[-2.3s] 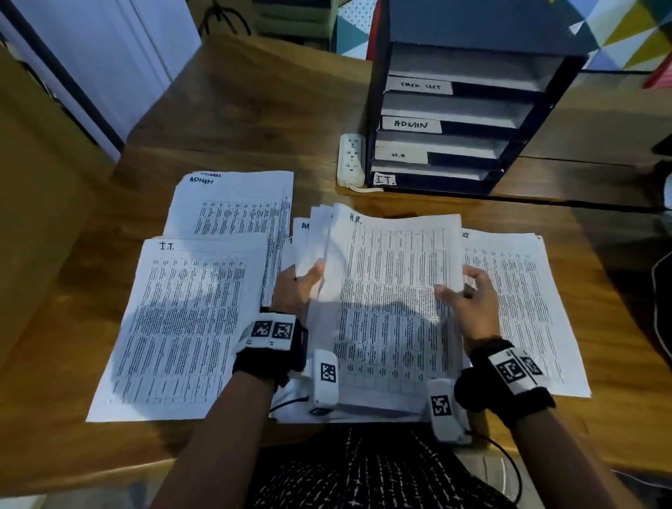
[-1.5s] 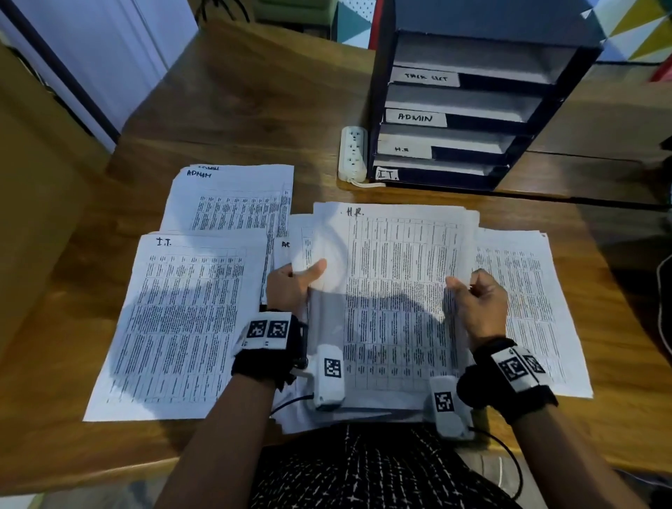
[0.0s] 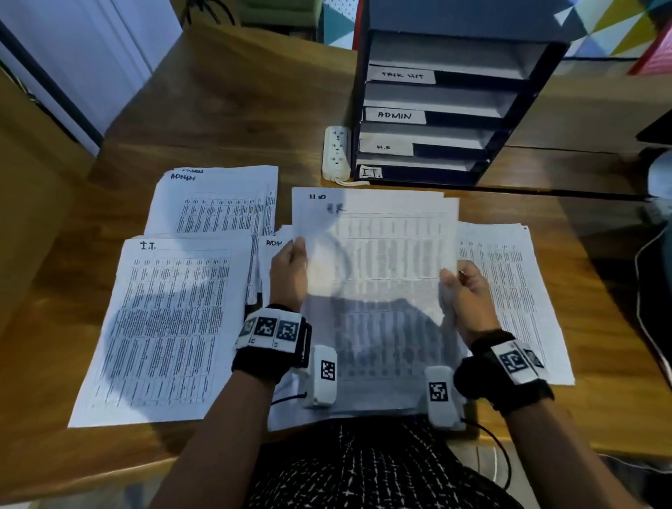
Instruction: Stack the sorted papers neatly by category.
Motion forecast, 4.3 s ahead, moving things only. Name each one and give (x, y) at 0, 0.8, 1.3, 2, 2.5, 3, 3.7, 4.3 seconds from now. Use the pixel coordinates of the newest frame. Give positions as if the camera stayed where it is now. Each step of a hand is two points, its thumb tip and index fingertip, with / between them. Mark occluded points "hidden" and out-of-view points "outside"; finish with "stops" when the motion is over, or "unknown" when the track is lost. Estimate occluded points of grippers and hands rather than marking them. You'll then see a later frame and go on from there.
H.R. sheets: (378, 299) (426, 287) (461, 303) (439, 282) (451, 289) (437, 296) stops
task list paper stack: (504, 299) (503, 285) (545, 294) (565, 302) stops
task list sheet with blue heading: hidden (339, 288) (339, 288) (339, 288) (339, 288) (321, 310) (300, 319) (283, 319)
left hand: (299, 236)/(311, 259) (383, 254)/(378, 252) (402, 275)/(393, 263) (388, 252)/(379, 246) (405, 262)/(393, 235) (279, 248)/(263, 241) (276, 261)/(282, 256) (240, 247)/(242, 241)
right hand: (441, 272)/(444, 271) (508, 313)/(531, 320) (592, 322)/(602, 314) (457, 292)/(469, 271) (460, 303)/(470, 273) (353, 278)/(350, 251) (354, 297)/(395, 259) (357, 292)/(357, 283)

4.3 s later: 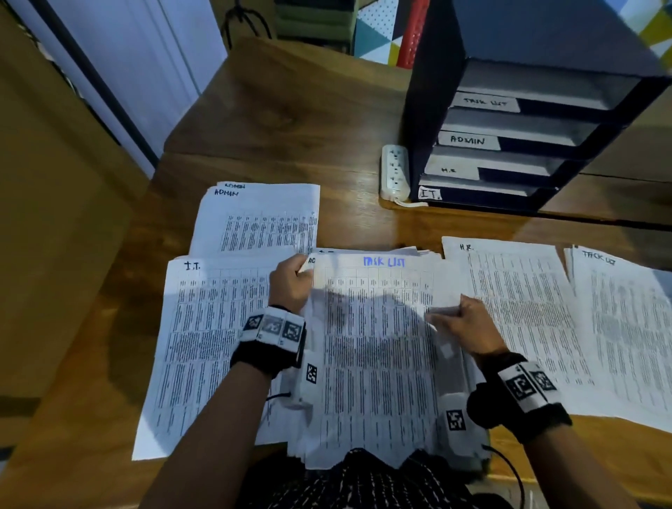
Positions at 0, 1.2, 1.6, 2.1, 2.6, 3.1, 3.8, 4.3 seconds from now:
task list sheet with blue heading: (378, 352) (332, 118) (335, 129) (356, 122) (370, 110) (342, 161) (336, 195) (340, 199)
admin sheet: (466, 323) (466, 323) (466, 323) (466, 323) (466, 323) (466, 323) (466, 323) (365, 334)
admin paper stack: (259, 220) (264, 223) (255, 221) (217, 199) (244, 225) (220, 227) stops
left hand: (308, 267)/(307, 260) (235, 236)/(202, 233) (230, 229)/(191, 215) (298, 132)/(301, 128) (311, 233)/(303, 219) (285, 211)/(271, 204) (314, 226)/(298, 211) (331, 269)/(328, 261)
right hand: (427, 319)/(425, 309) (391, 128)/(385, 127) (391, 140)/(378, 132) (415, 128)/(419, 114) (427, 115)/(423, 106) (388, 147)/(390, 145) (366, 204)/(370, 188) (382, 283)/(386, 257)

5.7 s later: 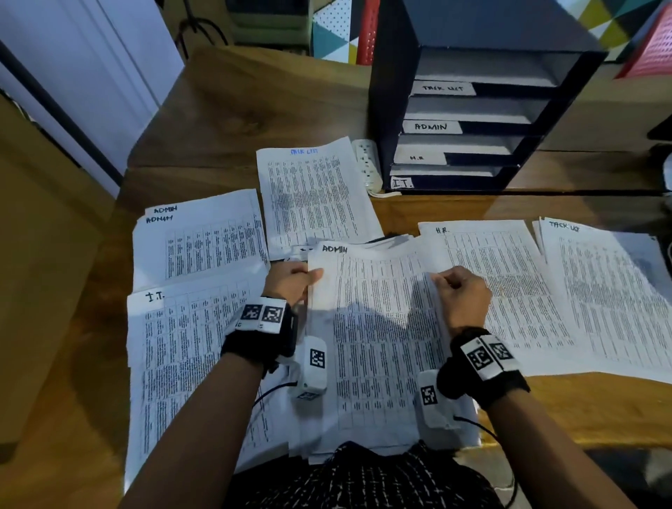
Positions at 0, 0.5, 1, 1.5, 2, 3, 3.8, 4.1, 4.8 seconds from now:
admin sheet: (376, 344) (375, 342) (374, 335) (368, 317) (354, 331) (381, 361) (376, 339) (371, 334) (365, 344)
task list sheet with black heading: hidden (304, 262) (323, 227) (344, 188) (304, 162) (304, 178) stops
task list sheet with black heading: hidden hidden hidden hidden hidden (357, 281) (351, 228) (341, 218) hidden
left hand: (324, 274)/(323, 276) (306, 286)/(306, 272) (299, 267)/(305, 257) (303, 231)/(315, 245) (263, 196)/(275, 174) (315, 276)/(305, 256) (307, 252)/(301, 248) (321, 235)/(321, 232) (311, 232)/(318, 252)
right hand: (434, 272)/(436, 280) (430, 304)/(428, 302) (415, 297)/(418, 288) (393, 229)/(388, 224) (365, 247)/(363, 243) (406, 309)/(397, 300) (426, 279)/(433, 274) (350, 232)/(359, 192) (341, 251)/(342, 247)

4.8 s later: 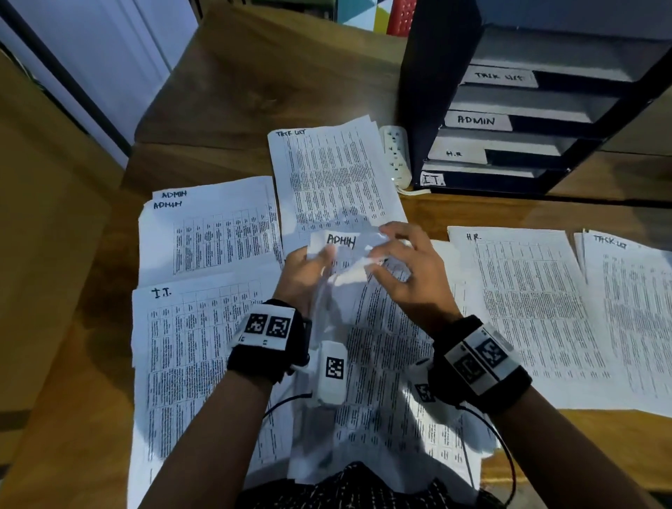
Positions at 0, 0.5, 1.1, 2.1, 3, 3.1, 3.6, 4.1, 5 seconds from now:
admin sheet: (383, 362) (386, 367) (390, 382) (381, 370) (383, 371) (384, 371) (381, 368) (390, 367) (394, 366)
left hand: (333, 237)/(338, 257) (336, 240)/(358, 246) (344, 246)/(331, 259) (335, 265)/(336, 273) (327, 266)/(339, 269) (330, 264)/(326, 258) (358, 284)/(347, 293) (341, 261)/(329, 293) (357, 262)/(348, 261)
right hand: (367, 264)/(368, 258) (366, 261)/(359, 256) (385, 290)/(374, 293) (367, 264)/(364, 253) (381, 287)/(382, 286) (381, 291)/(380, 286) (379, 270)/(383, 252) (380, 277)/(390, 255) (362, 274)/(356, 247)

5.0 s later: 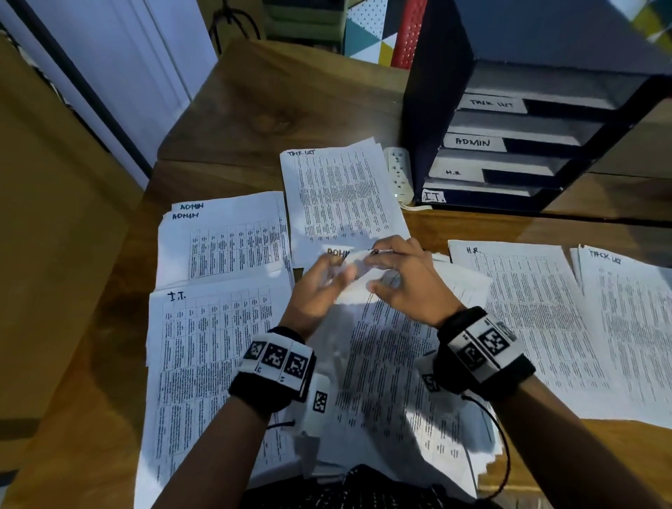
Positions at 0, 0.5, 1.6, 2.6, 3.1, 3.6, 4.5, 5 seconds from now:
admin sheet: (397, 367) (401, 340) (387, 346) (288, 268) (233, 184) (252, 182) (242, 227) (227, 251)
task list sheet with black heading: (368, 259) (379, 221) (422, 208) (353, 180) (355, 199) (337, 198) stops
left hand: (363, 267)/(353, 267) (333, 264)/(327, 258) (345, 283)/(319, 263) (240, 237)/(237, 240) (152, 159)/(151, 160) (192, 165)/(185, 171) (215, 271)/(223, 267) (237, 291)/(242, 270)
right hand: (367, 280)/(361, 255) (386, 228)/(398, 244) (474, 221)/(470, 200) (392, 158)/(380, 139) (378, 198)/(365, 186) (273, 170)/(278, 171) (276, 230)/(275, 239) (276, 252)/(271, 255)

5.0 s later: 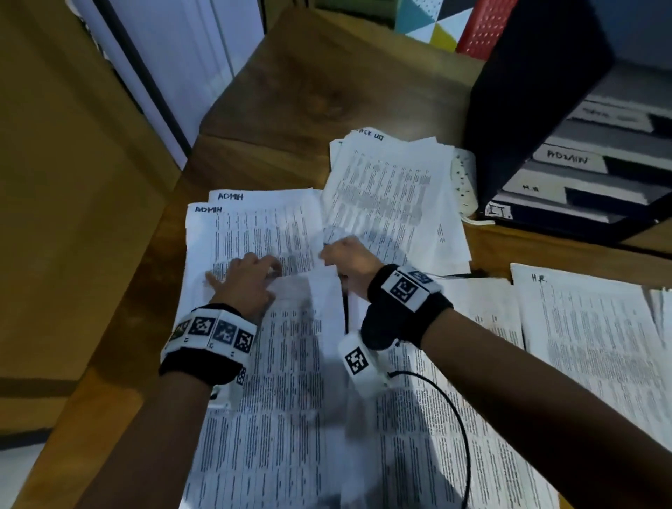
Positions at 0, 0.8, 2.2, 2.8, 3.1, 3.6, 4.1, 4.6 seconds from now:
task list paper stack: hidden outside outside (432, 152) (419, 186) (409, 186) (433, 176) (433, 176)
admin sheet: (268, 247) (250, 242) stops
loose I.T. sheets: (446, 404) (446, 404) (446, 404) (446, 404) (446, 404) (360, 356) (396, 294) (446, 317)
left hand: (274, 292)/(281, 269) (612, 350)/(597, 339) outside/(671, 202) (339, 185)/(332, 183) (329, 224)/(322, 214) (396, 260)/(356, 267) (369, 196)/(369, 205) (393, 259)/(385, 264)
right hand: (325, 258)/(320, 261) outside outside (474, 210)/(466, 202) (440, 233)/(441, 234) (456, 233)/(473, 204) (463, 219)/(468, 221) (507, 293)/(501, 288)

